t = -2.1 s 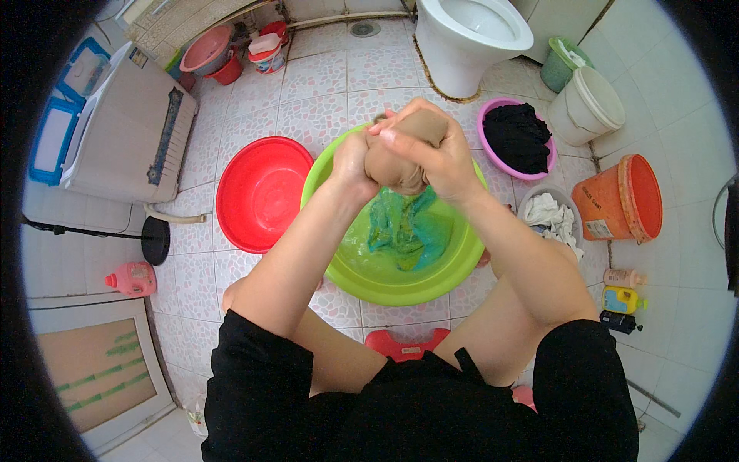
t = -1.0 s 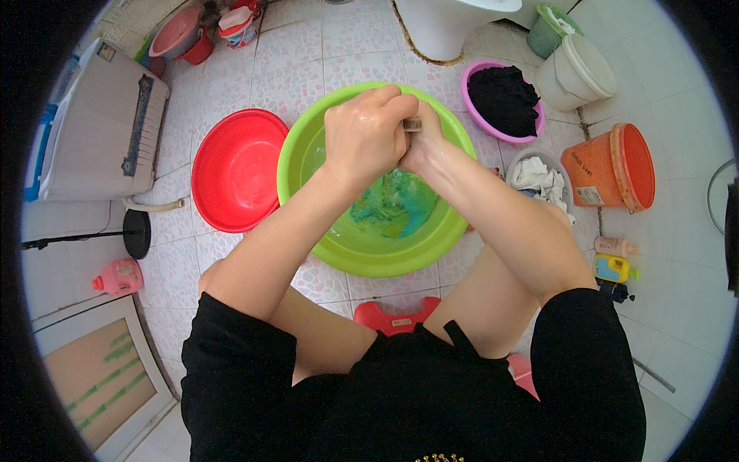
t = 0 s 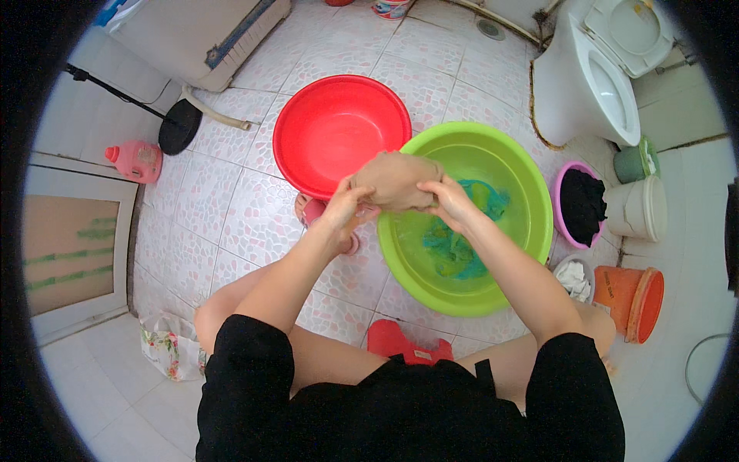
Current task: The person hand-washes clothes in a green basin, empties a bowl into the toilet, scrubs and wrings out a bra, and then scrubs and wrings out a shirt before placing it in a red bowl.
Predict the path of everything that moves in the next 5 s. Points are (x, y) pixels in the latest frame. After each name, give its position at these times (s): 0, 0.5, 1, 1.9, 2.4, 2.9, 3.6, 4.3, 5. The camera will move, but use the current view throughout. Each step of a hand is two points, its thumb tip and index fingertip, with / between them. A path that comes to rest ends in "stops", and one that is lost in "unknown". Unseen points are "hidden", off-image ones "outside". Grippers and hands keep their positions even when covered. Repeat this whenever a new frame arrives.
beige cloth garment: (396, 181) (361, 114) (364, 128) stops
green and blue towel: (464, 233) (464, 233) (464, 233) (451, 233) (460, 245) (454, 267) (504, 282) (448, 229) (447, 229)
left hand: (374, 187)/(367, 176) (343, 143)/(327, 127) (387, 160)/(396, 144) (418, 274)/(418, 262) (420, 276)/(422, 261) (417, 290)/(418, 275) (465, 278)/(481, 249) (407, 204)/(411, 180) (428, 215)/(434, 222)
right hand: (421, 180)/(422, 170) (380, 124)/(391, 104) (456, 182)/(455, 165) (483, 246)/(479, 247) (488, 248)/(482, 244) (477, 277)/(479, 245) (533, 297)/(519, 267) (462, 238)/(481, 205) (459, 231)/(466, 218)

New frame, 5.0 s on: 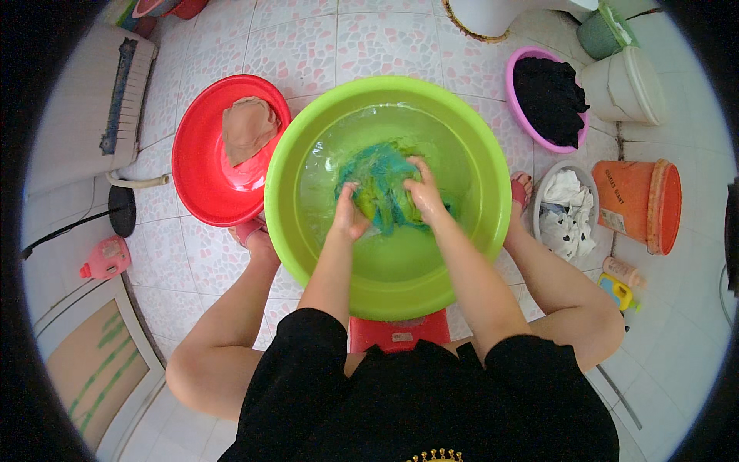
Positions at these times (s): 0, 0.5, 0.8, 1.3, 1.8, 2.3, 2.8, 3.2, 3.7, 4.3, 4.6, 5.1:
green and blue towel: (387, 187) (374, 192) (383, 208) (371, 192) (376, 192) (375, 199) (385, 223) (360, 206) (356, 178) (375, 202) (370, 210) (370, 213)
left hand: (359, 181)/(374, 182) (351, 169)/(369, 162) (369, 176)/(384, 177) (339, 196)/(316, 167) (343, 187)/(333, 184) (343, 166)/(363, 160) (362, 190)/(381, 188) (302, 165)/(325, 163) (278, 172)/(275, 143) (347, 222)/(333, 200) (355, 236)/(336, 221) (360, 211)/(376, 211)
right hand: (404, 183)/(407, 163) (344, 228)/(355, 226) (383, 171)/(391, 175) (401, 189)/(414, 150) (406, 189)/(405, 155) (331, 255)/(341, 240) (379, 176)/(390, 180) (416, 215)/(422, 202) (442, 183)/(444, 170) (410, 210)/(423, 172) (418, 226)/(417, 196) (348, 264)/(356, 251)

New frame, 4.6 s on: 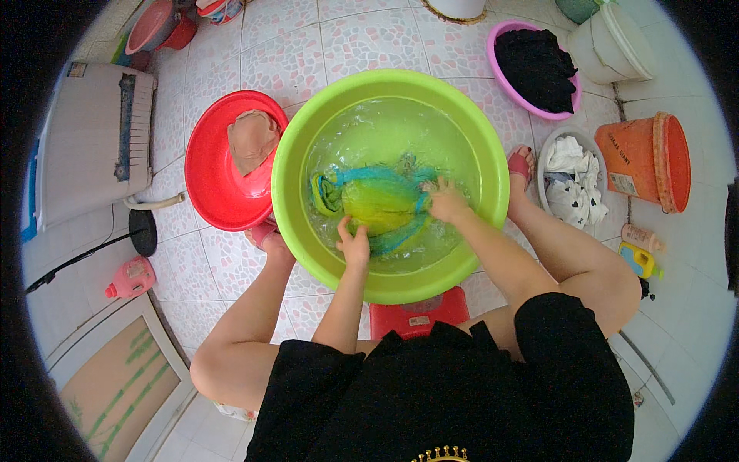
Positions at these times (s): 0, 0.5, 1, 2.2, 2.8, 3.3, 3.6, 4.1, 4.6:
green and blue towel: (379, 202) (376, 202) (376, 202) (379, 193) (366, 205) (397, 195) (399, 194) (390, 200) (404, 190)
left hand: (366, 227)/(347, 215) (368, 203)/(385, 202) (359, 193)/(382, 183) (364, 218)/(344, 207) (342, 185)/(366, 186) (385, 184)/(398, 181) (419, 200)/(415, 186) (365, 194)/(352, 183) (382, 171)/(400, 170)
right hand: (429, 213)/(424, 183) (357, 251)/(364, 239) (371, 170)/(381, 182) (427, 202)/(420, 170) (347, 262)/(351, 238) (403, 171)/(413, 163) (420, 179)/(414, 170) (405, 213)/(410, 185) (403, 192)/(402, 173)

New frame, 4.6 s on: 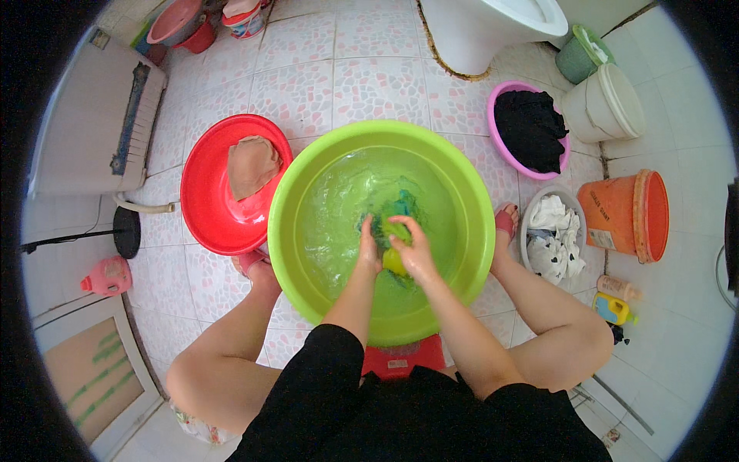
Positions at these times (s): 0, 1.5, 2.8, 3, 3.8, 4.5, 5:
green and blue towel: (393, 237) (336, 244) (381, 241) (382, 245) (373, 217) (370, 182) (383, 209)
left hand: (373, 216)/(389, 216) (299, 225)/(301, 216) (367, 240)/(360, 214) (368, 241)/(360, 216) (357, 219)/(342, 207) (340, 168)/(366, 164) (339, 185)/(379, 173)
right hand: (392, 239)/(393, 221) (410, 258)/(408, 244) (399, 244)/(398, 217) (397, 242)/(399, 219) (385, 219)/(386, 206) (376, 210)/(370, 172) (412, 169)/(380, 176)

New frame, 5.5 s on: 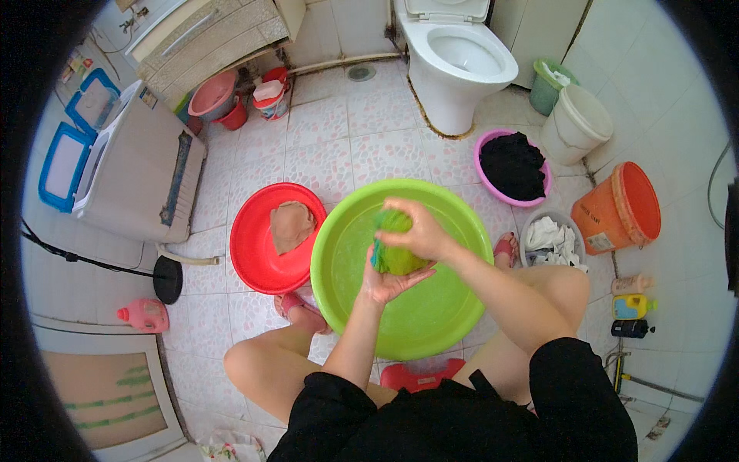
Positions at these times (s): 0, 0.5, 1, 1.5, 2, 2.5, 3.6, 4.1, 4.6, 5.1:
green and blue towel: (397, 248) (390, 242) (404, 248) (393, 269) (410, 272) (398, 245) (393, 268) (396, 266) (399, 273) (389, 268)
left hand: (380, 239)/(417, 243) (351, 228)/(361, 216) (396, 239)/(403, 230) (444, 308)/(448, 305) (421, 272)/(425, 267) (367, 246)/(378, 237) (347, 243)/(342, 223) (384, 295)/(359, 263) (369, 273)/(370, 272) (370, 252)/(388, 251)
right hand: (382, 234)/(384, 204) (398, 227)/(406, 207) (407, 206)/(393, 217) (365, 258)/(379, 268) (395, 228)/(388, 240) (428, 190)/(419, 188) (445, 259)/(450, 235) (415, 291)/(409, 243) (425, 267)/(426, 249) (366, 297)/(372, 294)

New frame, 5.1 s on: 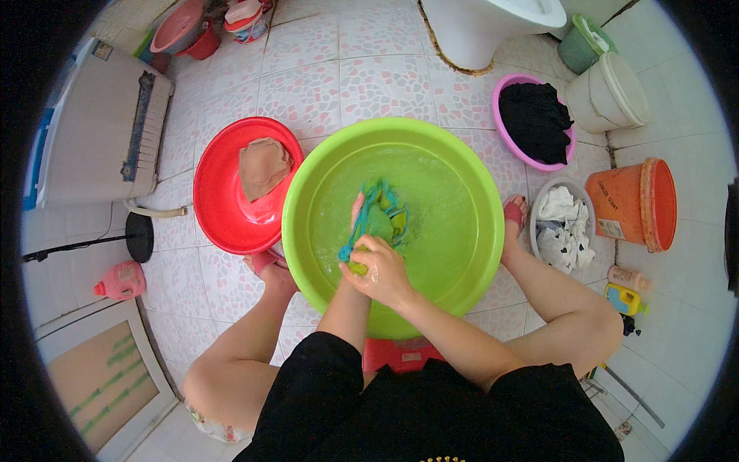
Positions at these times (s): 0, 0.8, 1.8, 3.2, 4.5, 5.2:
green and blue towel: (375, 225) (388, 218) (395, 223) (401, 237) (396, 233) (401, 285)
left hand: (352, 201)/(375, 199) (355, 224)/(345, 218) (373, 243)/(364, 227) (362, 224)/(394, 213) (386, 239)/(391, 229) (436, 346)/(445, 334)
right hand: (346, 268)/(353, 263) (426, 213)/(437, 193) (398, 243)/(402, 234) (431, 192)/(398, 195) (408, 191)/(400, 195) (381, 277)/(377, 281)

